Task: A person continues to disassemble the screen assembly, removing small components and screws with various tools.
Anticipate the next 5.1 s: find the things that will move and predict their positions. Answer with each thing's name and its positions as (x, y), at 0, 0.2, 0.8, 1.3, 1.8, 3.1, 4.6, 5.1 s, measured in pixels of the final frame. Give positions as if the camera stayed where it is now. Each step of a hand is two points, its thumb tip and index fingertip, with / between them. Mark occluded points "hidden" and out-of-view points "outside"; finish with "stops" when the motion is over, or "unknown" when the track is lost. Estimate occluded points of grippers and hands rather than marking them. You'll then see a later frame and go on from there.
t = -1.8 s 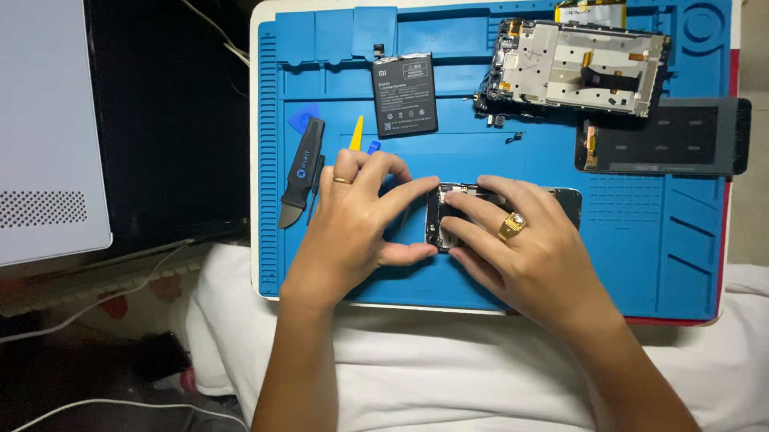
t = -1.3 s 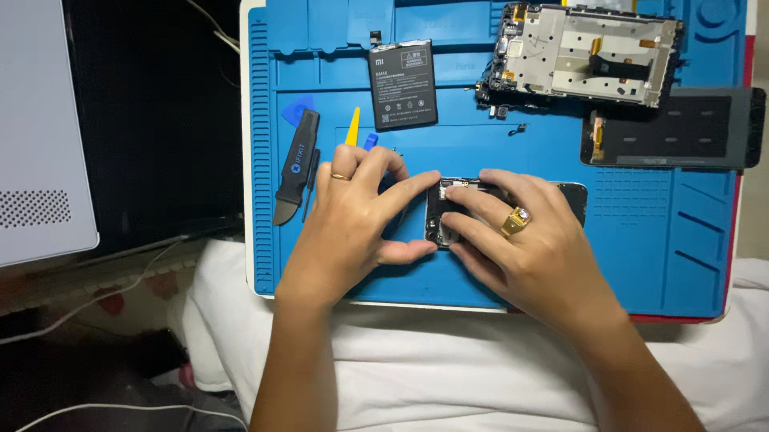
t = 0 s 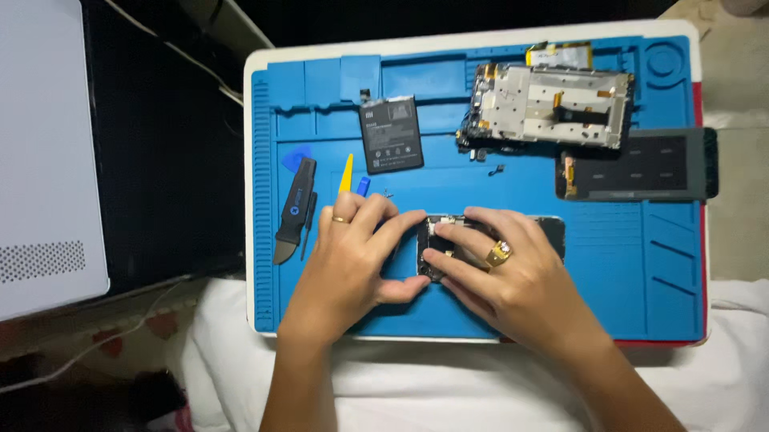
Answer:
small precision screwdriver: hidden hidden hidden hidden hidden hidden (341, 251) (320, 208)
left hand: (427, 285)/(420, 219) (426, 285)/(418, 220) (427, 285)/(420, 219) (427, 285)/(419, 219) (427, 284)/(419, 220) (392, 244)/(406, 218) (373, 236)/(373, 233) (343, 181)/(361, 157)
right hand: (441, 276)/(431, 261) (439, 276)/(429, 259) (439, 273)/(429, 258) (440, 273)/(430, 257) (437, 273)/(425, 256) (444, 275)/(427, 246) stops

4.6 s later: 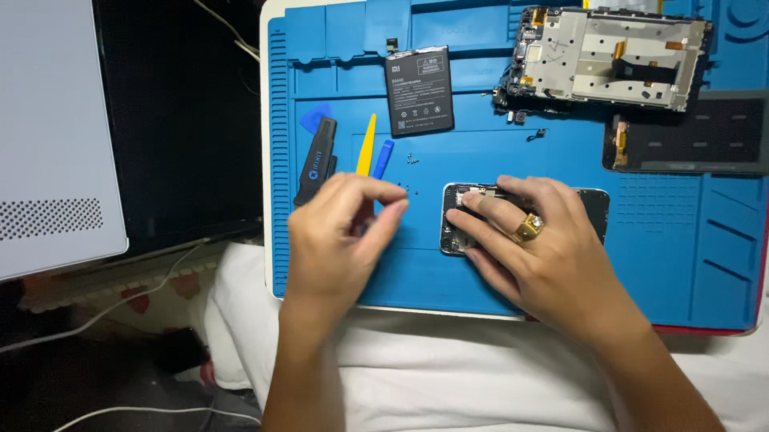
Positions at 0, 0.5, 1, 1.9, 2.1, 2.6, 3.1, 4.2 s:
small precision screwdriver: (362, 220) (341, 172) (361, 169) (369, 177) (369, 178) (368, 178) (414, 209) (367, 179)
left hand: (397, 204)/(397, 201) (367, 142)/(387, 115) (389, 153)/(398, 147) (403, 168)/(401, 164) (404, 169)/(402, 165) (402, 167)/(401, 164) (450, 201)/(450, 197) (394, 166)/(394, 166)

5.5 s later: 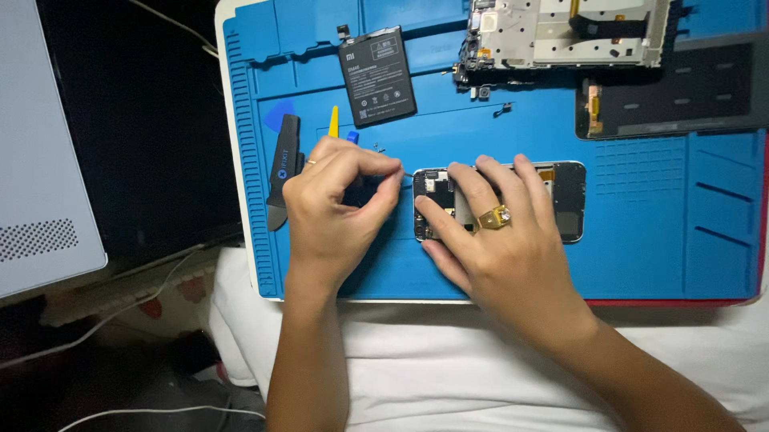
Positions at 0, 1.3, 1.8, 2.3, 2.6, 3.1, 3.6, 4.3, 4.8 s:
small precision screwdriver: (374, 184) (384, 197) (377, 199) (379, 198) stops
left hand: (394, 172)/(395, 180) (408, 176)/(409, 184) (417, 176)/(415, 184) (418, 179)/(419, 179) (419, 176)/(423, 176) (417, 175)/(425, 174) (417, 174)/(421, 175) (420, 178)/(424, 174) (421, 179)/(426, 174)

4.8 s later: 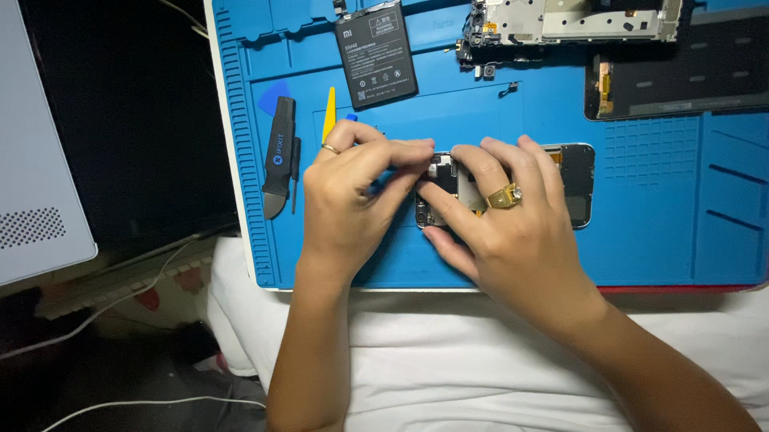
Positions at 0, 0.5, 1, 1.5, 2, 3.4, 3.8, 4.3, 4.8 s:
small precision screwdriver: (383, 181) (385, 182) (385, 181) (384, 182) (382, 183) (518, 234) hidden hidden hidden
left hand: (423, 163)/(428, 156) (419, 160)/(426, 160) (422, 163)/(426, 154) (417, 161)/(426, 157) (419, 158)/(423, 160) (570, 222)/(581, 228) (587, 218)/(601, 222) (584, 216)/(594, 221) (584, 216)/(599, 215)
right hand: (428, 224)/(431, 194) (429, 225)/(432, 193) (429, 225)/(431, 192) (428, 226)/(430, 194) (428, 224)/(431, 194) (715, 146)/(688, 127) (711, 146)/(688, 137) (684, 156)/(661, 144) (650, 158)/(630, 140)

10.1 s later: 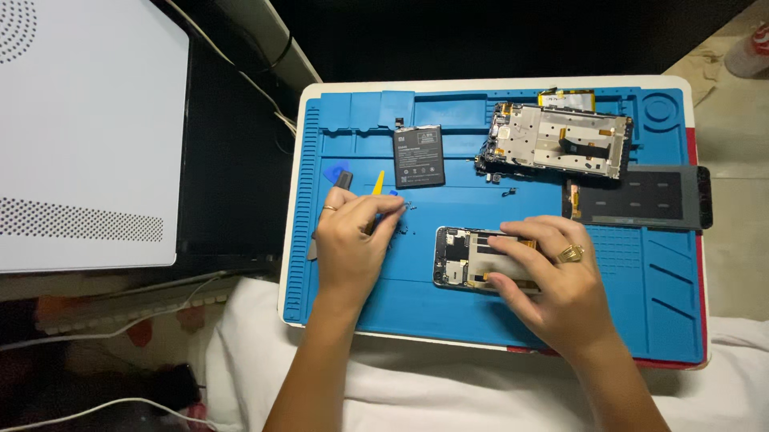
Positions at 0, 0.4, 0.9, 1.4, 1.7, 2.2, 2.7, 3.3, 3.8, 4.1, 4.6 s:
small precision screwdriver: (377, 221) (376, 221) (377, 221) (374, 219) (403, 224) (425, 256) (429, 260) (431, 266) (421, 258) (415, 238) (421, 240)
left hand: (400, 213)/(403, 208) (399, 213)/(401, 208) (402, 216)/(401, 208) (397, 213)/(400, 209) (417, 226)/(416, 224) (459, 255)/(459, 251) (463, 259)/(464, 256) (462, 259)/(463, 259) (449, 249)/(447, 249) (431, 230)/(433, 228) (437, 233)/(437, 231)
right hand: (491, 276)/(491, 246) (495, 272)/(493, 246) (499, 267)/(498, 245) (504, 265)/(497, 246) (475, 254)/(484, 236) (464, 256)/(470, 247) (468, 253)/(475, 260) (468, 253)/(476, 262) (454, 265)/(471, 243) (444, 280)/(466, 244) (442, 279)/(463, 251)

